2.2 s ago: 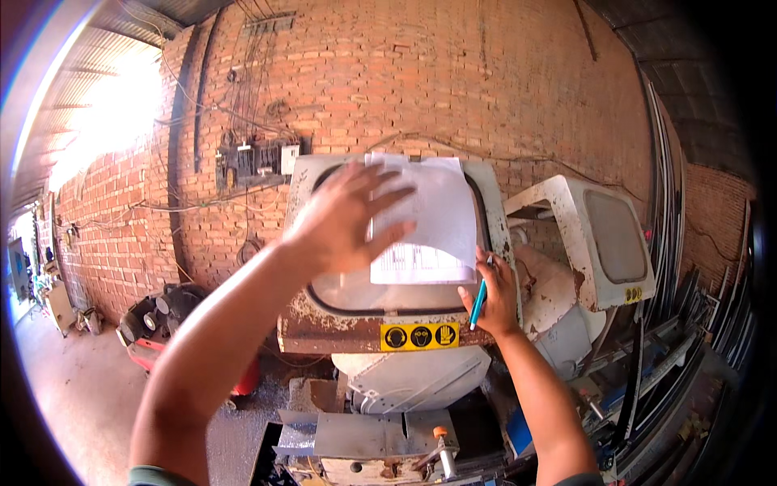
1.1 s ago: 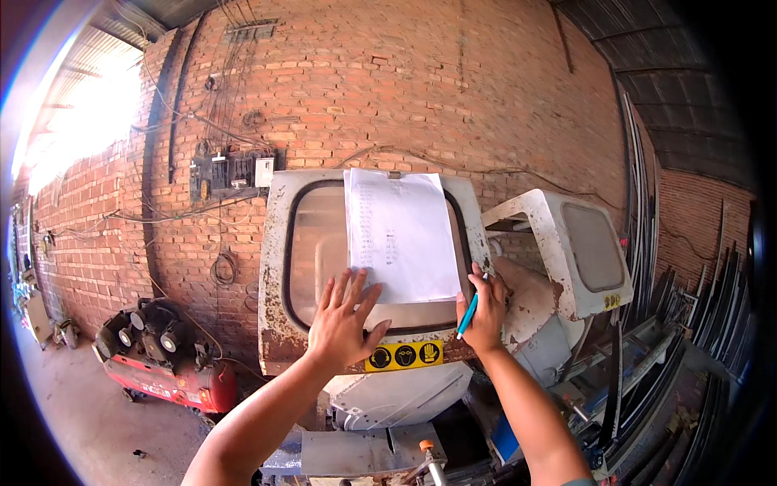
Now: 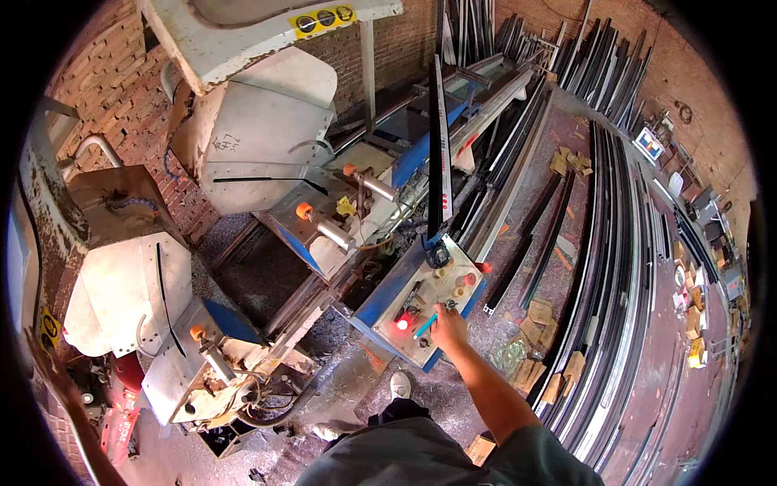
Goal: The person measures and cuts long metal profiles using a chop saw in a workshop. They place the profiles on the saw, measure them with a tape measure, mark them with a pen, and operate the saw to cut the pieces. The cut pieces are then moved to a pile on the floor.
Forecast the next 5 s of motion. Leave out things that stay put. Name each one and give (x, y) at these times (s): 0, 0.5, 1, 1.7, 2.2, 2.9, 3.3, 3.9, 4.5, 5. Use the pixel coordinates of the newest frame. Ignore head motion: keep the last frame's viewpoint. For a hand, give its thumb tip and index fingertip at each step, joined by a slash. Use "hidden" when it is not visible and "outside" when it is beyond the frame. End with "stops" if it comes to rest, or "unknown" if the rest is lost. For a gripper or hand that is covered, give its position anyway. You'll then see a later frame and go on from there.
blue sliding roller support: (467, 83) (467, 83) (467, 83) (467, 83) (467, 83) (467, 83) (467, 83) (467, 83) (447, 110) (470, 96)
left hand: (60, 352)/(41, 332) (312, 407)/(300, 380) (397, 371)/(390, 343) (361, 263)/(340, 247) (490, 213)/(487, 193) (522, 210)/(513, 195) (508, 200)/(496, 190) (491, 135)/(478, 130) (449, 128)/(437, 131) (470, 114)/(467, 120)
right hand: (438, 320)/(437, 304) (473, 368)/(471, 355) (525, 411)/(524, 405) (571, 326)/(569, 324) (567, 301)/(565, 299) (599, 269)/(600, 273) (592, 235)/(594, 240) (588, 214)/(591, 216) (597, 159)/(598, 161) (581, 149)/(581, 153)

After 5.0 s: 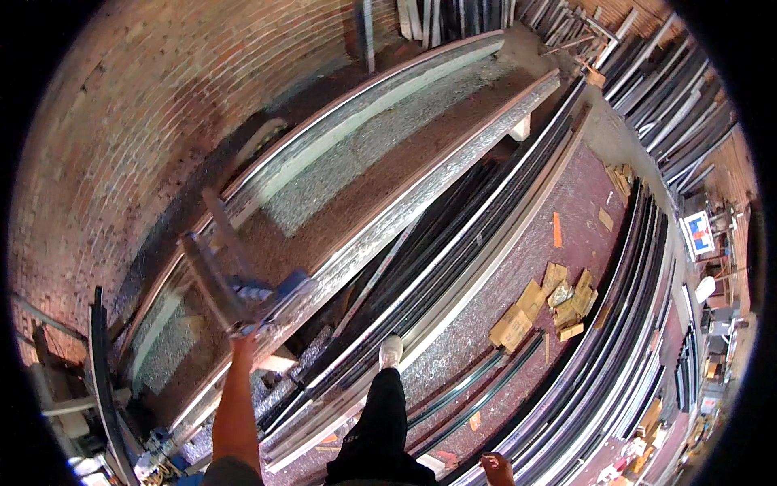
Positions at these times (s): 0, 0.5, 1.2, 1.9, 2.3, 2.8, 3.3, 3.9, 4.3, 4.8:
blue sliding roller support: (240, 289) (451, 119) (447, 108) (447, 108) (432, 122) (512, 89) (507, 84) (507, 84) hidden hidden
left hand: (251, 322)/(249, 328) (465, 254)/(451, 241) (271, 369)/(261, 368) (426, 214)/(398, 207) (441, 157)/(416, 164) (530, 132)/(505, 124) (475, 359)/(456, 365) (562, 370)/(553, 373) (520, 436)/(515, 439) (510, 468)/(507, 470)
right hand: (483, 460)/(483, 457) (481, 479)/(484, 474) (528, 416)/(528, 416) (553, 378)/(551, 374) (592, 362)/(592, 359) (621, 336)/(619, 329) (620, 267)/(619, 264) (557, 225)/(553, 223) (500, 272)/(495, 267) (427, 360)/(421, 351)

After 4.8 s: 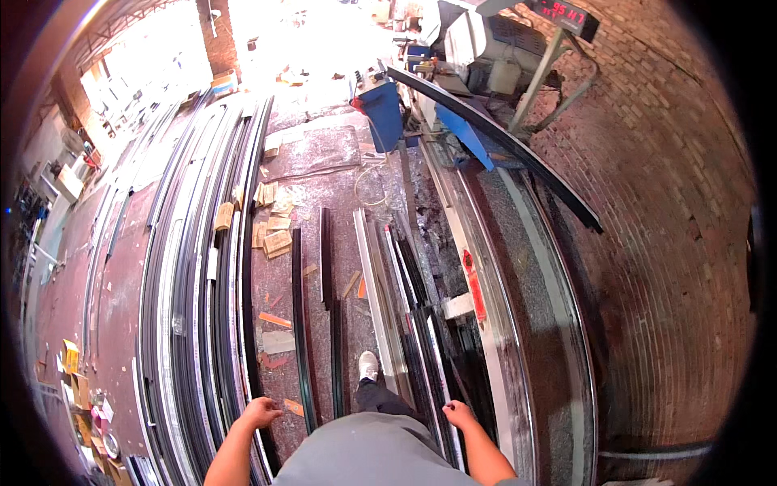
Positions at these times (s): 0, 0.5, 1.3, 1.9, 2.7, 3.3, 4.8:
white sliding saw head with hood and clamps: (476, 51) (476, 51) (476, 51) (476, 51) (476, 51) (485, 66) (488, 78)
left hand: (282, 413)/(275, 409) (291, 362)/(286, 364) (302, 177)/(301, 180) (292, 219)/(288, 224) (330, 170)/(328, 176) (309, 169)/(306, 174) (312, 156)/(310, 162)
right hand: (443, 408)/(447, 406) (447, 323)/(450, 323) (439, 222)/(442, 227) (442, 181)/(452, 192) (397, 146)/(401, 155) (422, 73)/(427, 78) (424, 85)/(427, 88)

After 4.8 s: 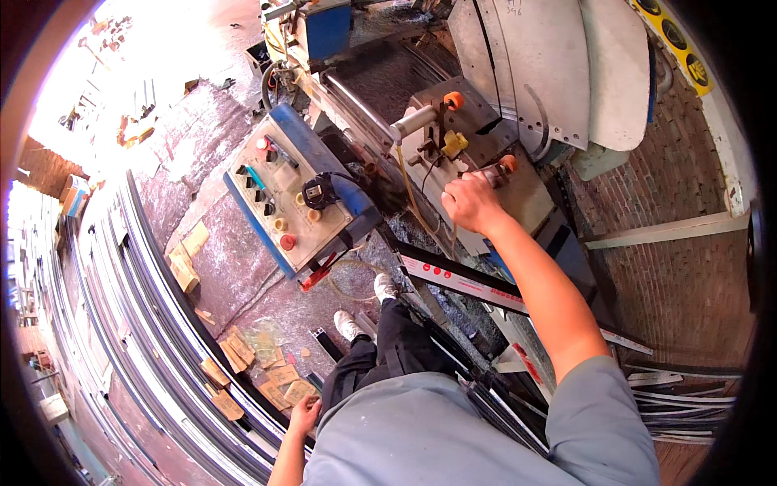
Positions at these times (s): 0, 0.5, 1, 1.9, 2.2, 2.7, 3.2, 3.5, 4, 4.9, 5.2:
black tape measure: (319, 192) (319, 192) (319, 192) (319, 192) (319, 192) (319, 192) (319, 192) (319, 192) (303, 182) (438, 248) (454, 281)
white sliding saw head with hood and clamps: (540, 103) (549, 116) (559, 118) (570, 130) (575, 136) (580, 147) (581, 147) (576, 145) (567, 150) (563, 131) (563, 131)
left hand: (320, 402)/(318, 399) (312, 394)/(311, 390) (309, 389)/(308, 384) (306, 383)/(305, 379) (307, 379)/(306, 375) (308, 375)/(307, 372) (310, 375)/(309, 373) (295, 313)/(296, 309) (307, 180)/(312, 149) (473, 203)/(471, 202) (524, 268)/(509, 252)
right hand: (447, 197)/(454, 200) (456, 212)/(464, 215) (469, 226)/(476, 229) (484, 240)/(495, 245) (489, 245)/(501, 251) (497, 255)/(507, 260) (498, 258)/(509, 262) (494, 258)/(506, 261) (488, 258)/(501, 259) (474, 239)/(496, 185) (519, 276)/(531, 232)

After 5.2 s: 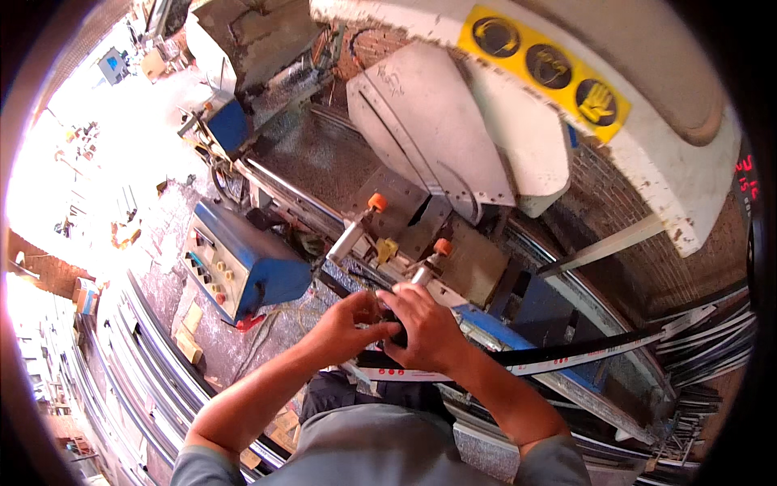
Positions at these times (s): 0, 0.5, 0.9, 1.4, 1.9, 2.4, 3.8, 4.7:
black tape measure: (391, 323) (587, 321) (540, 292) (546, 289) (513, 266) (500, 269) stops
left hand: (390, 327)/(381, 311) (210, 167)/(215, 172) (388, 175)/(398, 195) (331, 136)/(337, 151) (362, 167)/(363, 178) (340, 200)/(344, 212) (345, 194)/(356, 202) (341, 206)/(355, 215)
right hand: (392, 333)/(389, 291) (573, 322)/(583, 320) (536, 293)/(549, 297) (539, 289)/(552, 291) (499, 257)/(516, 258) (492, 260)/(506, 263) (493, 260)/(507, 261) (499, 260)/(511, 261)

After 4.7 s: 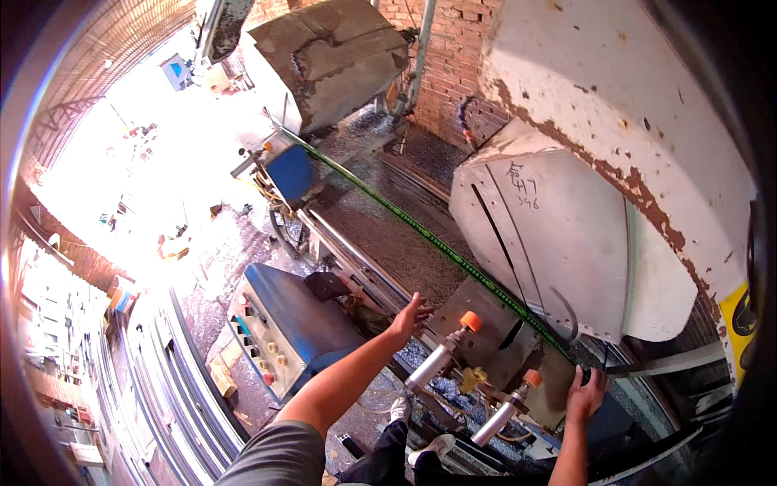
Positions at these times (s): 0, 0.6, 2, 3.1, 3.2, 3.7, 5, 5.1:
black tape measure: (585, 377) (583, 374) (574, 408) outside outside outside hidden hidden
white sliding saw head with hood and clamps: (552, 249) (552, 249) (552, 249) (552, 249) (552, 249) (552, 249) (475, 191) (467, 187)
left hand: (417, 292)/(430, 299) (377, 370)/(382, 375) (356, 440)/(350, 433) outside outside outside (501, 455)/(483, 453) (496, 456)/(480, 454)
right hand: (582, 369)/(593, 370) (578, 366)/(591, 367) (564, 403)/(581, 380) outside/(577, 462) outside/(570, 465) outside (534, 439)/(531, 433) (534, 435)/(530, 431)

